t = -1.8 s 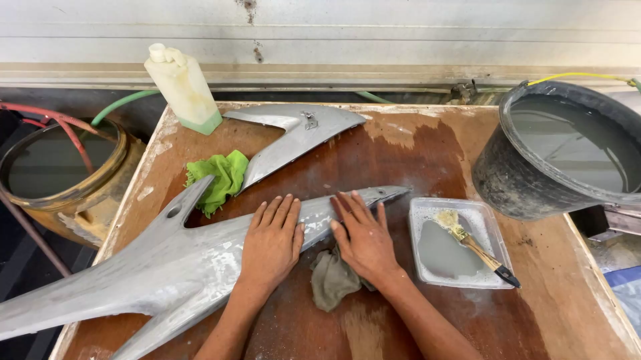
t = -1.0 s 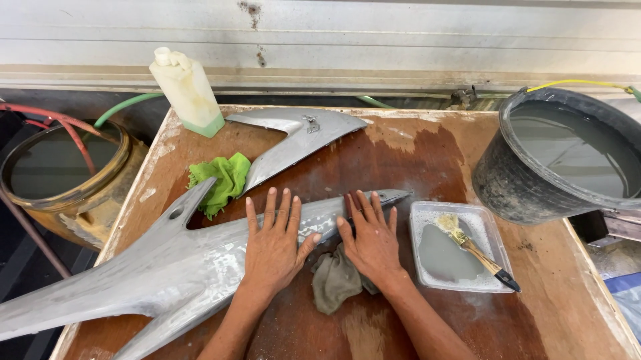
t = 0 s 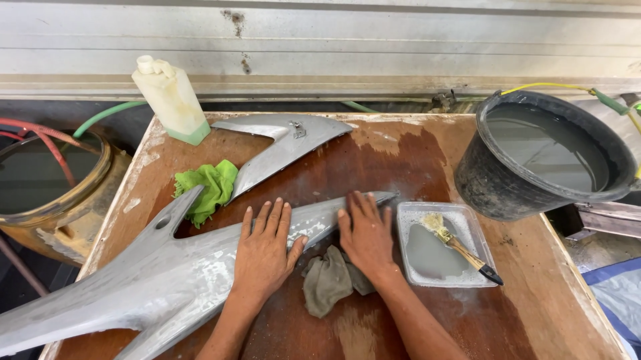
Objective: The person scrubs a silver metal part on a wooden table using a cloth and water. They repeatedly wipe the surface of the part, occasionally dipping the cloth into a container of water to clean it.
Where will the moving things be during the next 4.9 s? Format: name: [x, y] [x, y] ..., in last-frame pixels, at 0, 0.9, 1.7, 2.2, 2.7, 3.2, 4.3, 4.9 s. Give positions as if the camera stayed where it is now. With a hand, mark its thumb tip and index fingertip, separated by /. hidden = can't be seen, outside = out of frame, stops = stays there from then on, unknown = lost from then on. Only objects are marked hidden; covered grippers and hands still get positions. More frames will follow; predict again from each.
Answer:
large silver fairing panel: [184, 275] [185, 275] [185, 276] [186, 275] [185, 274] [195, 276] [200, 280] [193, 271]
dark red sandpaper piece: [353, 204] [360, 202] [340, 209] [318, 213] [329, 208] [354, 208] [361, 217] [344, 206]
left hand: [305, 237]/[283, 206] [306, 237]/[284, 206] [305, 237]/[284, 206] [293, 231]/[284, 208] [297, 233]/[290, 209] [335, 236]/[330, 211] [335, 229]/[331, 203] [317, 220]/[301, 200]
right hand: [342, 212]/[352, 196] [350, 213]/[359, 197] [332, 220]/[340, 198] [312, 229]/[317, 204] [324, 226]/[328, 201] [347, 227]/[351, 201] [358, 231]/[358, 204] [338, 225]/[341, 202]

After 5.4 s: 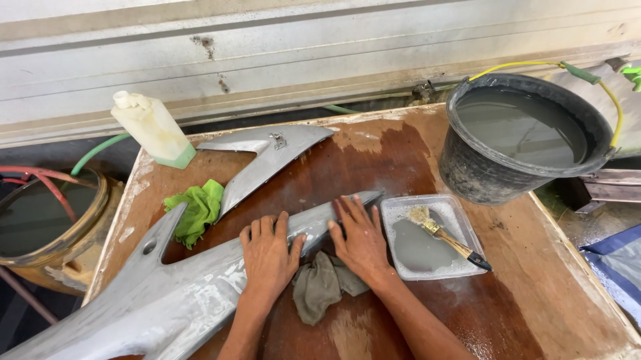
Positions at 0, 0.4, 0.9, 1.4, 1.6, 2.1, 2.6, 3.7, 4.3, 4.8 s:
dark red sandpaper piece: [340, 209] [334, 210] [349, 204] [316, 221] [339, 211] [328, 219] [325, 219] [333, 217] stops
left hand: [303, 237]/[284, 214] [304, 240]/[287, 216] [304, 240]/[286, 216] [302, 236]/[284, 215] [302, 235]/[284, 214] [299, 232]/[285, 215] [306, 257]/[294, 217] [288, 258]/[279, 211] stops
right hand: [332, 223]/[336, 202] [329, 225]/[332, 200] [340, 217]/[351, 196] [316, 241]/[313, 215] [335, 226]/[339, 204] [325, 237]/[326, 212] [326, 237]/[323, 212] [334, 232]/[329, 210] stops

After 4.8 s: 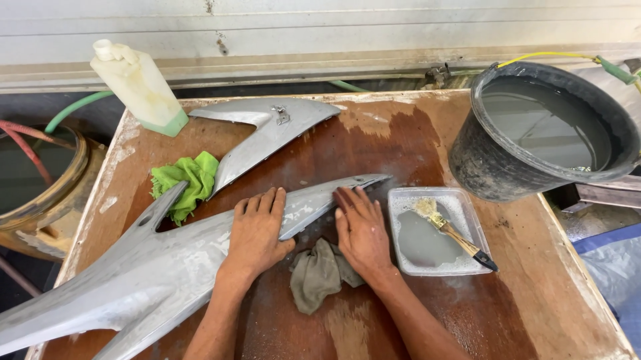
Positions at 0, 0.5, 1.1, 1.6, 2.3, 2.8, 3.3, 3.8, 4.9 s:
dark red sandpaper piece: [339, 198] [336, 200] [332, 201] [341, 196] [337, 201] [331, 205] [329, 206] [315, 212] [314, 207]
right hand: [339, 212]/[334, 193] [338, 214]/[333, 196] [332, 217]/[327, 197] [342, 210]/[339, 189] [336, 215]/[332, 196] [331, 221]/[325, 199] [329, 222]/[324, 200] [312, 230]/[312, 204] [312, 226]/[308, 201]

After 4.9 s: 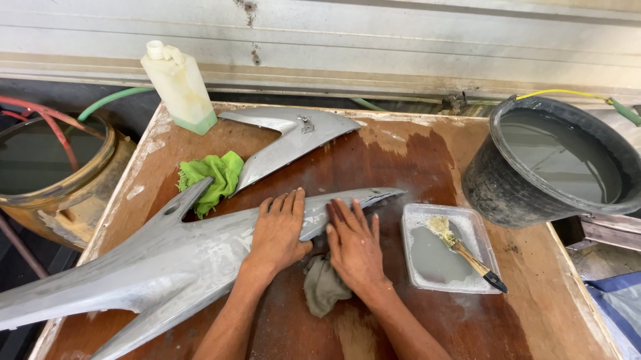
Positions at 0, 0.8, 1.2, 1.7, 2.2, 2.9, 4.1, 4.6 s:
large silver fairing panel: [192, 257] [195, 257] [195, 258] [195, 258] [197, 261] [200, 274] stops
gray cloth: [324, 286] [324, 286] [324, 286] [324, 286] [324, 286] [340, 266] [354, 240] [357, 279]
dark red sandpaper piece: [334, 212] [352, 206] [363, 204] [347, 208] [354, 204] [351, 223] [366, 220] [376, 252]
left hand: [305, 243]/[298, 189] [305, 243]/[301, 191] [305, 244]/[302, 193] [305, 243]/[303, 193] [308, 244]/[304, 193] [339, 283]/[345, 264] [338, 251]/[353, 235] [334, 301]/[348, 286]
right hand: [330, 229]/[328, 206] [349, 221]/[350, 199] [358, 219]/[358, 196] [343, 225]/[341, 201] [349, 218]/[350, 197] [350, 244]/[349, 217] [372, 248]/[363, 214] [374, 292]/[370, 242]

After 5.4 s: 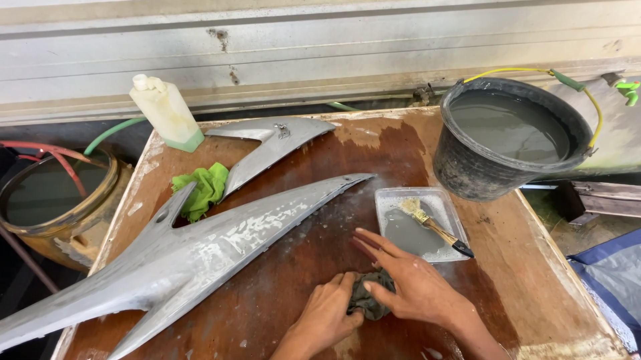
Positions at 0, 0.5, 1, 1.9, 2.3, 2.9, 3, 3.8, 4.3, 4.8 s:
large silver fairing panel: [185, 260] [185, 260] [185, 260] [185, 260] [185, 260] [189, 251] [191, 246] [196, 234] stops
gray cloth: [372, 294] [426, 320] [311, 293] [403, 331] [415, 331] [411, 320] stops
dark red sandpaper piece: [365, 247] [339, 231] [319, 273] [404, 306] [341, 228] [319, 201] [321, 199] [311, 209] [313, 204] [325, 201]
left hand: [353, 316]/[353, 284] [402, 345]/[418, 308] [269, 295]/[277, 286] [359, 344]/[369, 328] [372, 325]/[380, 306] [286, 246]/[274, 191] [284, 244]/[278, 190] [283, 242]/[280, 191] [288, 239]/[283, 190] [289, 239]/[284, 189]
right hand: [373, 288]/[356, 244] [340, 262]/[328, 224] [335, 299]/[309, 266] [432, 347]/[390, 306] [337, 259]/[333, 253] [314, 221]/[314, 193] [314, 221]/[315, 193] [306, 228]/[306, 202] [311, 224]/[311, 197] [319, 219]/[323, 193]

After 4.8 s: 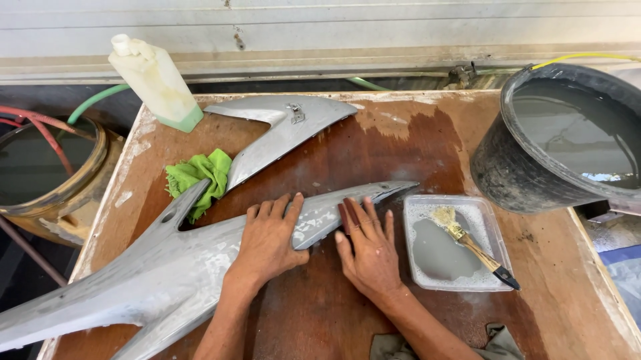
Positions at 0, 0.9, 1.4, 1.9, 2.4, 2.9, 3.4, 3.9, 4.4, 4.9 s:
dark red sandpaper piece: [348, 214] [352, 213] [326, 224] [330, 221] [320, 223] [348, 210] [362, 208] [352, 216] [337, 228] [345, 220]
right hand: [340, 236]/[345, 205] [343, 234]/[350, 203] [318, 251]/[321, 216] [321, 244]/[325, 212] [314, 248]/[315, 215] [338, 231]/[348, 202] [351, 227]/[360, 199] [344, 238]/[350, 206] [328, 256]/[330, 221] [337, 245]/[341, 212]

